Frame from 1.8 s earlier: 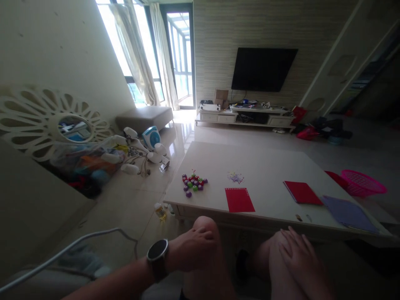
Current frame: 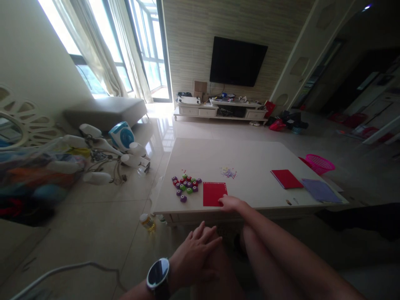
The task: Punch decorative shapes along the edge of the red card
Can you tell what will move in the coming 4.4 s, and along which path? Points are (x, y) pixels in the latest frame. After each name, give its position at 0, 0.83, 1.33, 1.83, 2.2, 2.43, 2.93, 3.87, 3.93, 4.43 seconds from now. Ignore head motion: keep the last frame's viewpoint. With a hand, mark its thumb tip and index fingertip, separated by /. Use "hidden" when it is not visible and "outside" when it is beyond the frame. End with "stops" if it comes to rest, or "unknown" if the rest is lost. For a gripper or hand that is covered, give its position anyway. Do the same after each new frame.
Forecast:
left hand: (215, 285)/(223, 238) (206, 278)/(216, 242) unknown
right hand: (222, 210)/(220, 207) (220, 211)/(215, 208) (220, 206)/(216, 208) (224, 203)/(222, 205) (224, 205)/(221, 208) (224, 202)/(221, 205) (225, 201)/(222, 204) stops

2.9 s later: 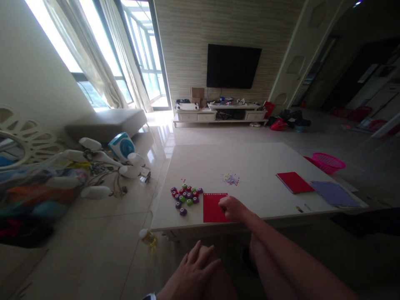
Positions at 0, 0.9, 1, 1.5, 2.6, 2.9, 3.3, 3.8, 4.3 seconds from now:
purple craft punch: (200, 191) (200, 191) (200, 191) (200, 191) (200, 190) (203, 185) (221, 184) (246, 192) (239, 186)
left hand: (208, 297)/(221, 262) (209, 275)/(221, 264) (209, 276)/(221, 264) (205, 269)/(219, 261) (202, 270)/(214, 270) unknown
right hand: (229, 212)/(226, 215) (230, 212)/(227, 214) (230, 211)/(227, 214) (231, 210)/(228, 213) (206, 194)/(200, 190) (206, 189)/(202, 188) (220, 188)/(218, 187) (244, 195)/(243, 195) (237, 190)/(237, 190)

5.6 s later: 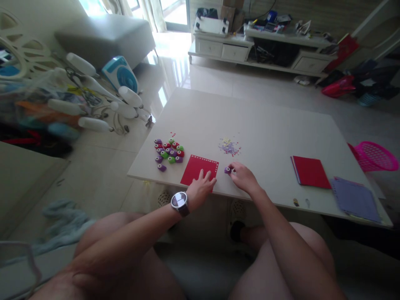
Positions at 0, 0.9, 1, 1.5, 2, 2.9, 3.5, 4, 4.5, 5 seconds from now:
left hand: (205, 191)/(215, 181) (210, 184)/(213, 182) (210, 185)/(212, 183) (209, 185)/(212, 185) (210, 185)/(212, 184) (208, 184)/(212, 182) (211, 184)/(214, 183) stops
right hand: (231, 173)/(228, 171) (227, 172)/(224, 171) (226, 171)/(223, 170) (230, 172)/(227, 171) (227, 174)/(226, 171) (230, 174)/(226, 171) (227, 174)/(224, 173) (226, 175)/(223, 173) stops

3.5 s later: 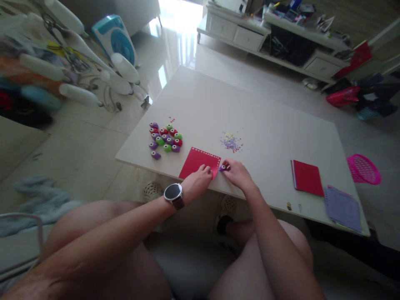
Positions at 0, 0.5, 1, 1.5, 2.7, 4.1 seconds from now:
left hand: (207, 179)/(210, 178) (208, 180)/(210, 178) (208, 180)/(211, 179) (209, 180)/(211, 179) (206, 180)/(213, 176) (206, 178)/(218, 169)

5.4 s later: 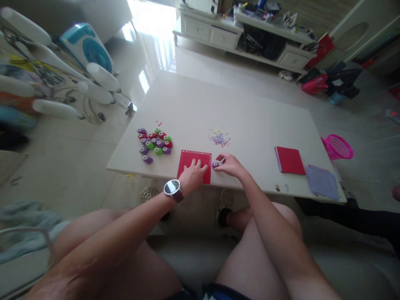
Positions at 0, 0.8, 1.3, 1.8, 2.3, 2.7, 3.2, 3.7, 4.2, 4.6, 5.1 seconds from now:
purple craft punch: (216, 165) (219, 163) (219, 160) (219, 165) (219, 165) (219, 166) (218, 166) (219, 166) (227, 164) (251, 160) (255, 156)
left hand: (201, 176)/(208, 169) (201, 176)/(206, 169) (201, 176)/(206, 169) (201, 176)/(205, 169) (201, 177)/(205, 169) (201, 176)/(206, 168) (201, 176)/(206, 168) (200, 177)/(205, 168) (201, 177)/(206, 167) (201, 179)/(206, 166) (197, 168)/(199, 158)
right hand: (215, 169)/(216, 162) (220, 168)/(213, 163) (218, 165)/(214, 159) (221, 163)/(216, 158) (220, 161)/(216, 154) (219, 160)/(216, 153) (218, 161)/(213, 153) (219, 160)/(216, 153) (229, 167)/(225, 166) (250, 166)/(249, 160) (215, 164)/(214, 156)

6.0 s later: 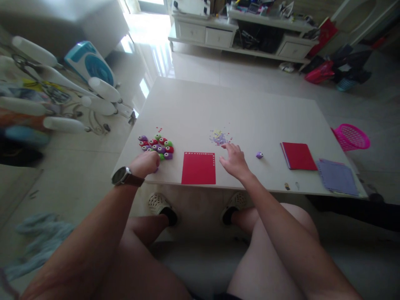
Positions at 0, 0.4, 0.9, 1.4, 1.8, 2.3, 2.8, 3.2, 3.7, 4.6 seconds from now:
purple craft punch: hidden hidden (210, 165) (215, 155) (216, 153) (215, 156) (215, 157) (217, 154) (217, 156) (216, 157)
left hand: (152, 170)/(157, 169) (155, 171)/(158, 170) (210, 168)/(206, 166) (221, 162)/(216, 151) (220, 159)/(216, 152) (220, 162)/(213, 157) (220, 164)/(213, 158) (220, 155)/(216, 152) (219, 156)/(215, 155) (217, 157)/(213, 156)
right hand: (222, 157)/(220, 148) (226, 162)/(224, 157) (208, 172)/(205, 166) (213, 155)/(216, 152) (220, 149)/(215, 153) (218, 151)/(214, 158) (217, 152)/(213, 158) (217, 151)/(215, 152) (219, 151)/(216, 155) (217, 152)/(216, 156)

